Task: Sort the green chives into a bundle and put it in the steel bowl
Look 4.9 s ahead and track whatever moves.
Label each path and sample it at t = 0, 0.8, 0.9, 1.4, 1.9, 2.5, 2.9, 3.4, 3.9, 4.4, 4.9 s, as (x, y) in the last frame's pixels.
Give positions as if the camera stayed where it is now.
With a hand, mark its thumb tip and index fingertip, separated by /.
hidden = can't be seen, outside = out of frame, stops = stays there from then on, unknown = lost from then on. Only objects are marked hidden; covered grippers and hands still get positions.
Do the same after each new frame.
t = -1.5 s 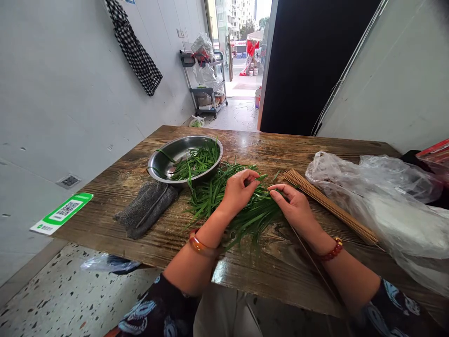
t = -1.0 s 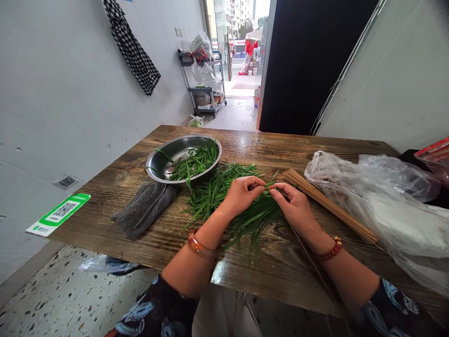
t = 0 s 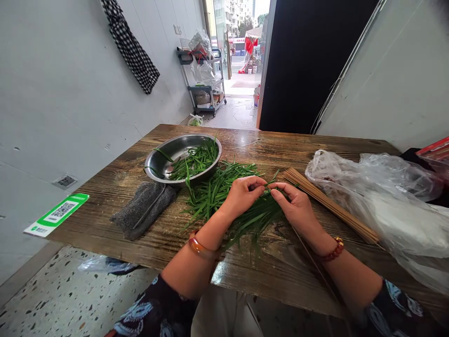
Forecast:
bundle of green chives: (258, 212) (260, 213) (260, 213) (263, 213) (263, 204) (258, 213) (252, 198) (255, 199) (258, 199) (261, 202) (260, 203)
left hand: (264, 188)/(268, 188) (264, 188)/(267, 190) (264, 188)/(266, 191) (272, 194)/(277, 195) (248, 167)/(244, 171) (272, 187)/(257, 200) (256, 170)/(249, 185) (265, 182)/(267, 187) (265, 176)/(271, 186) (271, 181)/(274, 194) (280, 194)/(277, 194)
right hand: (271, 191)/(267, 188) (273, 191)/(271, 181) (272, 191)/(271, 183) (275, 189)/(277, 187) (280, 186)/(281, 184) (272, 194)/(269, 188) (272, 199)/(271, 198) (277, 191)/(272, 191) (279, 189)/(273, 193) (278, 191)/(275, 198) (279, 189)/(277, 194)

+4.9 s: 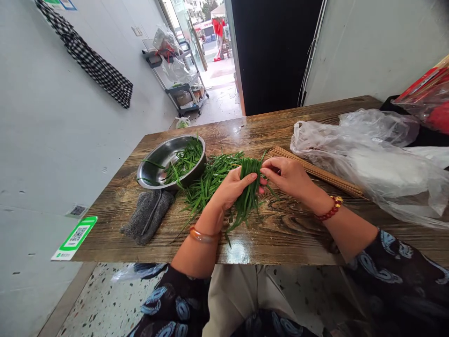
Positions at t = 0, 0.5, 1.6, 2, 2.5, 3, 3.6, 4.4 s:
bundle of green chives: (248, 186) (257, 198) (253, 201) (251, 208) (251, 207) (250, 203) (251, 199) (252, 197)
left hand: (261, 175)/(262, 175) (278, 191)/(275, 195) (232, 159)/(235, 164) (239, 173)/(243, 172) (238, 172)/(240, 176) (244, 173)/(247, 172) (246, 170)/(251, 171) (229, 167)/(232, 159)
right hand: (262, 170)/(262, 174) (258, 174)/(258, 173) (256, 177)/(258, 183) (254, 183)/(257, 187) (254, 183)/(256, 186) (255, 179)/(257, 182) (257, 175)/(254, 177) (257, 176)/(255, 178)

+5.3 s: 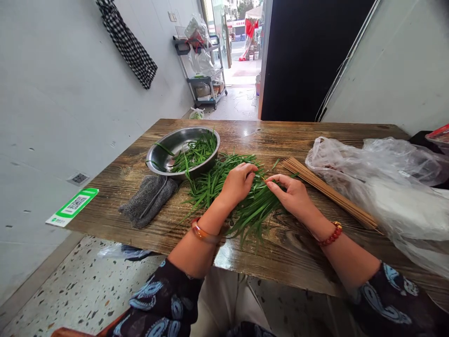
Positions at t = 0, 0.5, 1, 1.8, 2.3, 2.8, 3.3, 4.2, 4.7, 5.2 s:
left hand: (252, 174)/(258, 173) (256, 173)/(261, 174) (264, 186)/(264, 191) (259, 177)/(261, 177) (260, 177)/(262, 177) (257, 176)/(262, 175) (258, 176)/(262, 176) (259, 178)/(262, 179) (266, 186)/(272, 187) (232, 172)/(228, 173)
right hand: (268, 183)/(265, 185) (269, 183)/(265, 185) (267, 186)/(265, 179) (270, 181)/(266, 181) (268, 183)/(263, 180) (269, 182)/(264, 180) (269, 182)/(264, 180) (271, 183)/(268, 171) (272, 183)/(270, 173) (270, 183)/(267, 181)

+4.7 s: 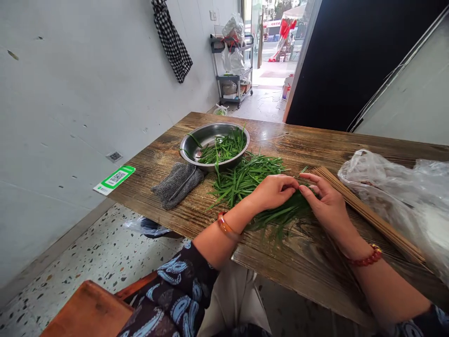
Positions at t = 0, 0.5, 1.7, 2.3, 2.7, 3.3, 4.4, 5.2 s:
left hand: (294, 189)/(299, 192) (259, 170)/(253, 170) (279, 180)/(288, 177) (278, 178)/(283, 179) (282, 181)/(285, 182) (285, 183)/(286, 185) (270, 176)/(271, 178) (283, 177)/(283, 178)
right hand: (301, 188)/(299, 177) (299, 187)/(295, 184) (297, 187)/(292, 186) (295, 189)/(290, 187) (294, 189)/(289, 187) (295, 189)/(291, 186) (301, 186)/(298, 185) (297, 188)/(293, 187)

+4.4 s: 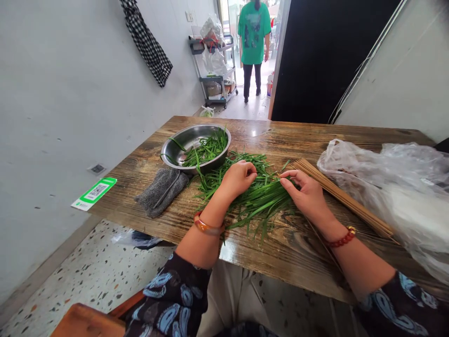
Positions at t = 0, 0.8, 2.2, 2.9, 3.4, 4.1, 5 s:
left hand: (254, 174)/(255, 176) (265, 174)/(265, 175) (267, 177)/(274, 176) (268, 181)/(275, 182) (249, 162)/(253, 159) (256, 181)/(255, 180) (262, 175)/(266, 177)
right hand: (282, 180)/(280, 180) (278, 184)/(275, 182) (278, 184)/(276, 168) (279, 182)/(278, 172) (279, 182)/(277, 180) stops

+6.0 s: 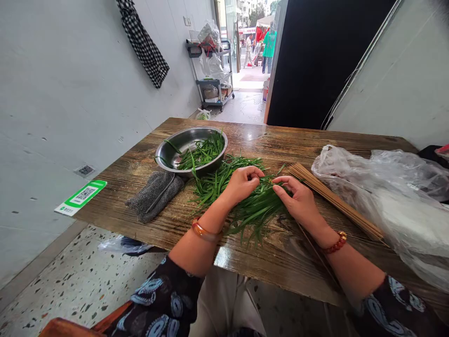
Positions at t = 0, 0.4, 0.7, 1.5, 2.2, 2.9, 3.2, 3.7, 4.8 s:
left hand: (256, 181)/(264, 180) (256, 180)/(264, 178) (258, 181)/(265, 180) (262, 184)/(271, 185) (250, 174)/(253, 177) (251, 185)/(253, 183) (253, 175)/(255, 180) (262, 180)/(262, 184) (264, 181)/(264, 185)
right hand: (275, 187)/(273, 184) (274, 187)/(272, 185) (274, 187)/(272, 185) (275, 187)/(277, 170) (274, 187)/(272, 183) (274, 188)/(271, 184) stops

